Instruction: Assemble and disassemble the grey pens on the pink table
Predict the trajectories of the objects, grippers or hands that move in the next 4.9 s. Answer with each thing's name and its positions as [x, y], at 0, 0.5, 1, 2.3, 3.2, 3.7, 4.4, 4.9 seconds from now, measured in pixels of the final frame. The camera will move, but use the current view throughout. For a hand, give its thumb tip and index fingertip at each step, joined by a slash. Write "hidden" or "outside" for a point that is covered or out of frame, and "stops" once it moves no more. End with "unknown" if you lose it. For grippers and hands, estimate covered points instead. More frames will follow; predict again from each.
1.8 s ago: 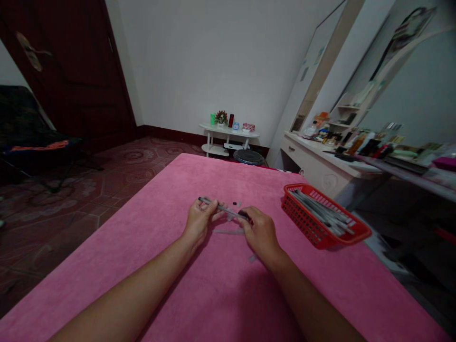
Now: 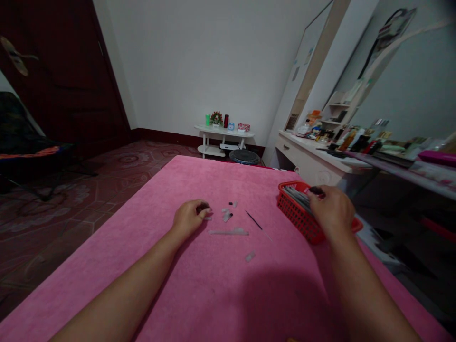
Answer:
grey pen barrel: [229, 233] [229, 233] [215, 198] [194, 198] [193, 199] [193, 198] [197, 200] [202, 202]
thin black ink refill: [254, 220] [254, 220] [241, 221] hidden hidden [254, 220] [241, 208] [235, 211]
left hand: [211, 211]/[211, 210] [214, 218]/[213, 215] [211, 202]/[210, 196] [198, 192]/[199, 199] [198, 193]/[199, 199] [197, 192]/[198, 199] [201, 194]/[203, 201] [207, 197]/[208, 203]
right hand: [310, 193]/[311, 191] [249, 228]/[248, 225] [244, 221]/[243, 222] [232, 221]/[223, 218] [231, 224]/[229, 219] [271, 199]/[264, 207] [250, 214]/[248, 215] [245, 217]/[241, 219]

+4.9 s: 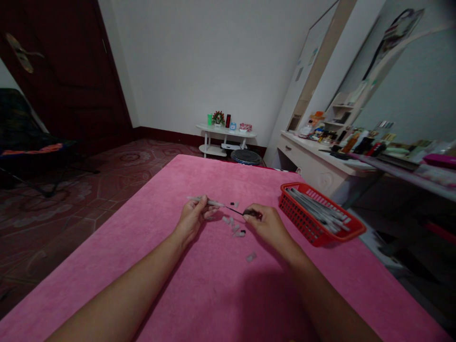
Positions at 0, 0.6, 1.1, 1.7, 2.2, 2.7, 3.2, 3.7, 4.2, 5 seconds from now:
grey pen barrel: [204, 201] [213, 203] [193, 195] [194, 197] [198, 198] [216, 208] stops
thin black ink refill: [237, 211] [229, 205] hidden hidden hidden hidden hidden hidden hidden hidden
black and clear pen tip: [242, 232] [242, 232] [242, 230] [237, 224] [246, 240] [241, 215] [241, 215] [240, 216] hidden hidden
left hand: [209, 196]/[211, 203] [217, 201]/[216, 204] [194, 193]/[195, 191] [196, 195]/[197, 196] [200, 198]/[200, 199] [221, 207]/[220, 208] [224, 209]/[222, 209] [227, 212]/[221, 210] stops
right hand: [247, 217]/[243, 219] [249, 206]/[247, 199] [247, 232]/[239, 230] [235, 229]/[235, 225] [250, 253]/[246, 249] [242, 218]/[243, 216] [241, 220]/[242, 218] [241, 220]/[240, 219] [241, 217]/[241, 223] [243, 214]/[240, 223]

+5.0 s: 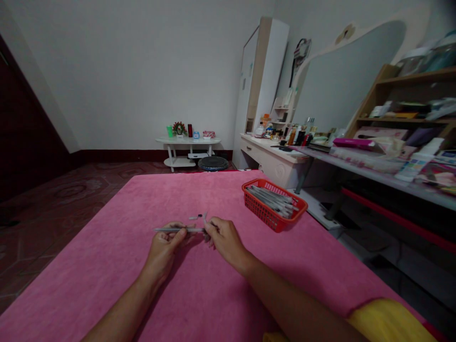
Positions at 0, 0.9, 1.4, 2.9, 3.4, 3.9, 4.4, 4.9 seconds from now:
grey pen barrel: [177, 230] [179, 230] [178, 231] [168, 223] [177, 226] [174, 216] [192, 230] [194, 231]
clear pen cap: hidden hidden hidden hidden hidden [210, 239] [219, 213] [212, 218]
left hand: [189, 231]/[183, 227] [188, 230]/[182, 227] [188, 231]/[182, 226] [176, 222]/[175, 223] [185, 228]/[181, 225] [178, 222]/[181, 213] [194, 233]/[201, 225] [196, 235]/[203, 229]
right hand: [207, 225]/[206, 235] [206, 226]/[205, 237] [205, 228]/[205, 238] [204, 234]/[202, 230] [201, 234]/[200, 242] [209, 239]/[207, 237] [217, 212]/[219, 208] [213, 217]/[213, 213]

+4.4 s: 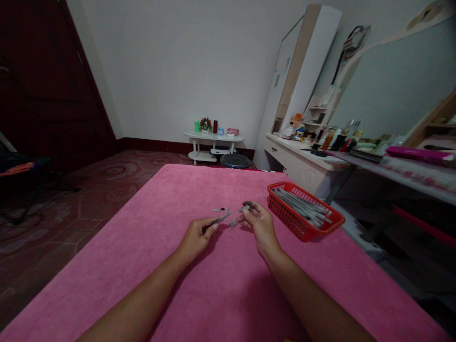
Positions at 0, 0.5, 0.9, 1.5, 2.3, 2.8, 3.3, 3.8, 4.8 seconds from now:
grey pen barrel: [217, 221] [219, 222] [219, 227] [223, 225] [300, 180] [309, 192] hidden hidden hidden
clear pen cap: [244, 210] [236, 213] [234, 223] hidden hidden hidden hidden hidden hidden
left hand: [219, 224]/[225, 218] [221, 226]/[226, 222] [220, 229]/[223, 236] [218, 230]/[221, 228] [219, 227]/[223, 224] [220, 228]/[223, 227] [219, 228]/[222, 227] [220, 229]/[223, 230] [221, 230]/[223, 232]
right hand: [243, 208]/[244, 205] [239, 212]/[239, 209] [236, 222]/[234, 225] [235, 221]/[234, 224] [318, 183]/[315, 180] [320, 194]/[321, 190] [323, 199]/[323, 198] [315, 216]/[312, 211] [322, 214]/[321, 210]

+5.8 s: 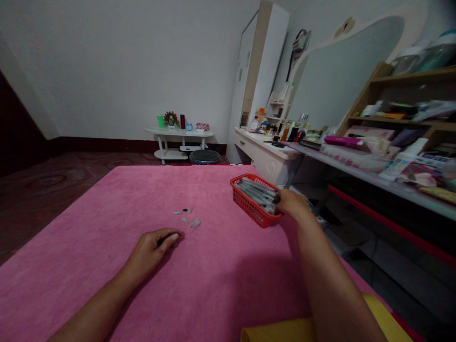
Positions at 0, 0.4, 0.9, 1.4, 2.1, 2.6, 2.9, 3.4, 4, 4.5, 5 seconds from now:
grey pen: hidden hidden hidden hidden [260, 197] [203, 195] [165, 224] [174, 232] [259, 186] hidden hidden
left hand: [179, 236]/[183, 236] [179, 235]/[183, 236] [178, 236]/[183, 236] [179, 236]/[183, 236] [179, 237]/[182, 236] [178, 232]/[181, 218] [163, 222]/[172, 218] [159, 221]/[165, 220] [164, 222]/[172, 222] [167, 225]/[171, 223] [168, 225]/[173, 224]
right hand: [279, 209]/[276, 202] [274, 200]/[273, 202] [270, 193]/[271, 198] [267, 197]/[268, 187] [263, 198]/[265, 199] [227, 201]/[225, 203] [192, 226]/[190, 230] [190, 241]/[191, 250] [263, 184]/[265, 185] [264, 204]/[264, 200] [252, 200]/[257, 202]

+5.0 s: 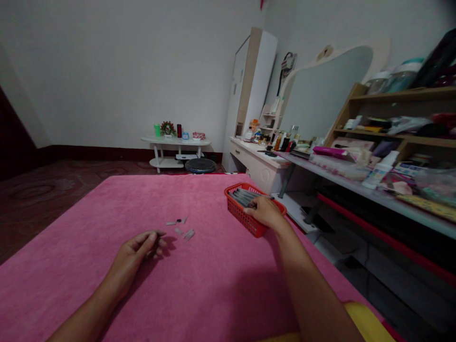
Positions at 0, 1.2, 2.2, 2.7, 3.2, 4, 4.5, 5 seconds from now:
grey pen: [246, 201] [191, 232] [184, 229] [178, 230] [176, 236] [181, 240] [251, 189] [249, 194]
clear pen cap: hidden [146, 250] [157, 238] hidden hidden hidden hidden hidden
left hand: [160, 236]/[165, 236] [148, 252]/[151, 246] [157, 237]/[161, 246] [158, 233]/[157, 251] [160, 236]/[155, 252] [168, 240]/[173, 233] stops
right hand: [245, 209]/[250, 211] [209, 241]/[203, 241] [205, 224]/[199, 225] [202, 225]/[195, 226] [199, 231]/[192, 233] [195, 240]/[190, 245] [260, 197]/[254, 192] [261, 198]/[254, 193]

